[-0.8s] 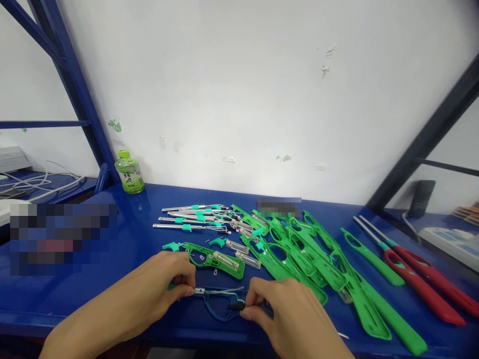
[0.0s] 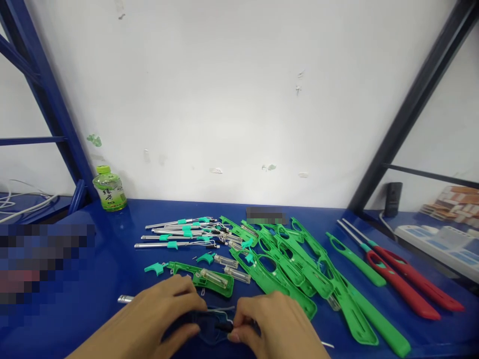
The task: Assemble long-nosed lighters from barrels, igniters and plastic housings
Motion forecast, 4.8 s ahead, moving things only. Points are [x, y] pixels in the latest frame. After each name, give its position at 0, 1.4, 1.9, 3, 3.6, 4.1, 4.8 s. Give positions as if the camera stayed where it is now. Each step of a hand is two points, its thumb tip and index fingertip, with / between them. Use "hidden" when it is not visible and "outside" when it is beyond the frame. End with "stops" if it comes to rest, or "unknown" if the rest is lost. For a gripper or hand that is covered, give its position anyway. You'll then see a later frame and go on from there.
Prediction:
black piezo igniter: [225, 325] [225, 326] [225, 326] [227, 323] [223, 315] [222, 314] [226, 320]
teal plastic trigger: [155, 268] hidden [154, 271] [207, 327] [207, 329] [205, 315] [215, 322]
small screwdriver: [368, 344] [330, 348] [330, 348] [332, 349] hidden hidden [330, 344]
left hand: [190, 324]/[206, 319] [181, 265]/[185, 271] [149, 273]/[157, 266] [194, 315]/[205, 329] [195, 317]/[200, 333] [194, 305]/[202, 316] [200, 312]/[206, 327]
right hand: [238, 340]/[231, 336] [239, 329]/[236, 336] [241, 328]/[238, 337] [239, 330]/[237, 338] [238, 320]/[237, 322] [236, 317]/[235, 321] [237, 322]/[237, 325]

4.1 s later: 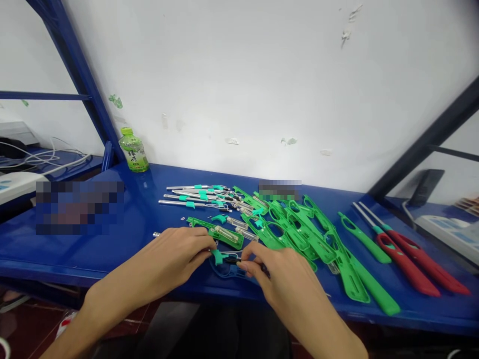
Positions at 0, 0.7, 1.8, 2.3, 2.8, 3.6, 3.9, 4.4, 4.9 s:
blue lighter housing half: [227, 269] [228, 270] [226, 268] [227, 268] [228, 270] [229, 276] [232, 283] stops
black piezo igniter: [232, 259] [235, 263] [237, 263] [236, 263] [236, 266] [238, 272] hidden hidden hidden
teal plastic trigger: [219, 256] [226, 263] [229, 261] [229, 261] [230, 263] [231, 268] [234, 273] stops
small screwdriver: hidden [324, 292] [326, 295] [326, 295] [329, 298] [314, 284] [318, 278] stops
left hand: [209, 249]/[215, 258] [214, 255]/[218, 266] [214, 251]/[229, 261] [209, 248]/[230, 259] [213, 254]/[224, 265] [217, 255]/[223, 268] [219, 259]/[223, 276] [218, 262]/[224, 276] [224, 265]/[225, 278]
right hand: [244, 263]/[243, 266] [244, 266]/[244, 268] [246, 266]/[244, 268] [247, 266]/[245, 269] [245, 265]/[244, 272] [241, 261]/[234, 265] [246, 265]/[244, 276] [249, 266]/[252, 283] [245, 258]/[245, 284]

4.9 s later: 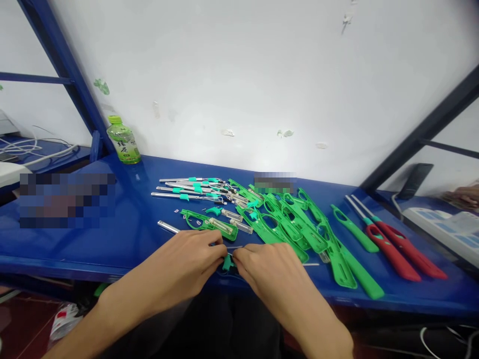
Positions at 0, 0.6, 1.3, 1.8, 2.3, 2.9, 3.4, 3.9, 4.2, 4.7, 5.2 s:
blue lighter housing half: [227, 273] [236, 276] [234, 275] [238, 272] [227, 269] stops
metal barrel with teal slider: [182, 235] [183, 236] [180, 238] [181, 237] [167, 250] [168, 249] [169, 249] [167, 248] [167, 248] [169, 247] [166, 252]
small screwdriver: [310, 264] [328, 278] [324, 276] [325, 278] [327, 280] [326, 275] hidden hidden hidden hidden hidden
left hand: [217, 256]/[218, 268] [224, 269]/[223, 268] [220, 264]/[225, 269] [220, 264]/[222, 270] [206, 249]/[226, 257] [219, 254]/[221, 263] [220, 253]/[219, 267] [216, 250]/[220, 265] [216, 253]/[230, 251] [213, 254]/[216, 260] [214, 253]/[214, 260]
right hand: [238, 248]/[238, 274] [240, 263]/[245, 267] [247, 269]/[248, 284] [250, 286]/[241, 291] [246, 268]/[244, 278] [245, 269]/[240, 274] [243, 267]/[241, 276] [242, 268]/[239, 271] [245, 256]/[245, 259] [243, 249]/[243, 256] [244, 257]/[246, 264]

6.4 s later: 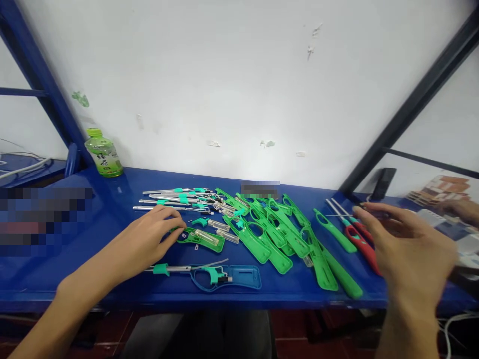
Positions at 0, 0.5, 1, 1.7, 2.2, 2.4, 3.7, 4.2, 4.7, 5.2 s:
small screwdriver: [367, 208] [348, 241] [331, 244] stops
green lighter housing half: [201, 238] [201, 238] [201, 238] [192, 239] [195, 241] [195, 240] [196, 242] [195, 245] [192, 248] [192, 248]
clear gas tank: [228, 236] [228, 236] [228, 236] hidden hidden hidden hidden [225, 226] [232, 221] [232, 226]
left hand: [185, 228]/[186, 230] [185, 229]/[188, 232] [162, 219]/[167, 221] [179, 231]/[181, 236] [182, 233]/[182, 240] [182, 231]/[180, 240] [183, 224]/[192, 226] [182, 223]/[192, 225] [189, 225]/[197, 226] [188, 227]/[200, 224]
right hand: [358, 209]/[362, 207] [341, 241]/[350, 240] unknown

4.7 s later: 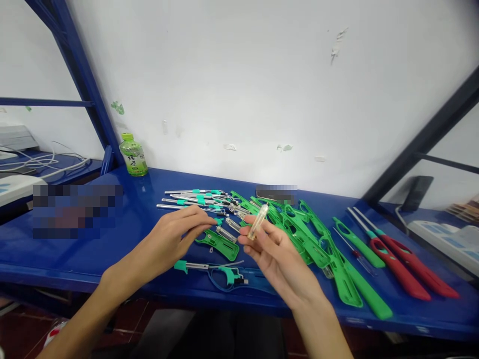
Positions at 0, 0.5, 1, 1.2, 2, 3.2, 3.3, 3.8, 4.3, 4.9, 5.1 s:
clear gas tank: [257, 222] [251, 228] [241, 238] stops
clear gas tank: [234, 225] [234, 225] [234, 225] [233, 225] [237, 239] [232, 244] [232, 243] [224, 243] [221, 239] [225, 241] [244, 238]
left hand: [209, 224]/[216, 226] [208, 226]/[218, 224] [206, 226]/[216, 226] [202, 224]/[212, 222] [213, 234]/[226, 235] [214, 235]/[215, 241] [214, 236]/[207, 251] [204, 237]/[190, 271] [195, 246]/[202, 272] [200, 243]/[206, 267] [221, 239]/[227, 240]
right hand: [253, 226]/[243, 220] [250, 233]/[248, 235] [247, 233]/[245, 236] [238, 223]/[239, 227] [239, 244]/[233, 251] [231, 253]/[225, 252] [231, 252]/[224, 252] [233, 258]/[215, 243] [243, 261]/[222, 239] [239, 259]/[220, 247] [253, 246]/[244, 242]

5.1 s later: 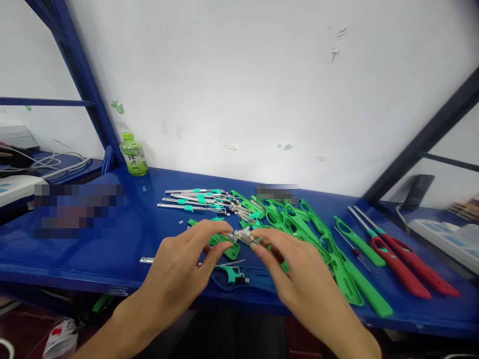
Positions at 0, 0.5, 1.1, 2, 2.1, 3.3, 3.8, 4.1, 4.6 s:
clear gas tank: [246, 237] [262, 242] [254, 266] [256, 259] [254, 260] [252, 261] stops
left hand: [224, 239]/[229, 239] [233, 260]/[235, 266] [232, 259]/[238, 263] [236, 253]/[244, 257] [239, 256]/[243, 261] [240, 257]/[246, 261] [241, 258]/[245, 263] [240, 262]/[243, 267] [241, 258]/[241, 264]
right hand: [255, 246]/[246, 242] [264, 241]/[263, 255] [258, 260]/[259, 280] [261, 255]/[262, 272] [260, 256]/[260, 271] [259, 256]/[261, 273] [256, 259]/[257, 272] [255, 260]/[257, 275] [255, 260]/[254, 270]

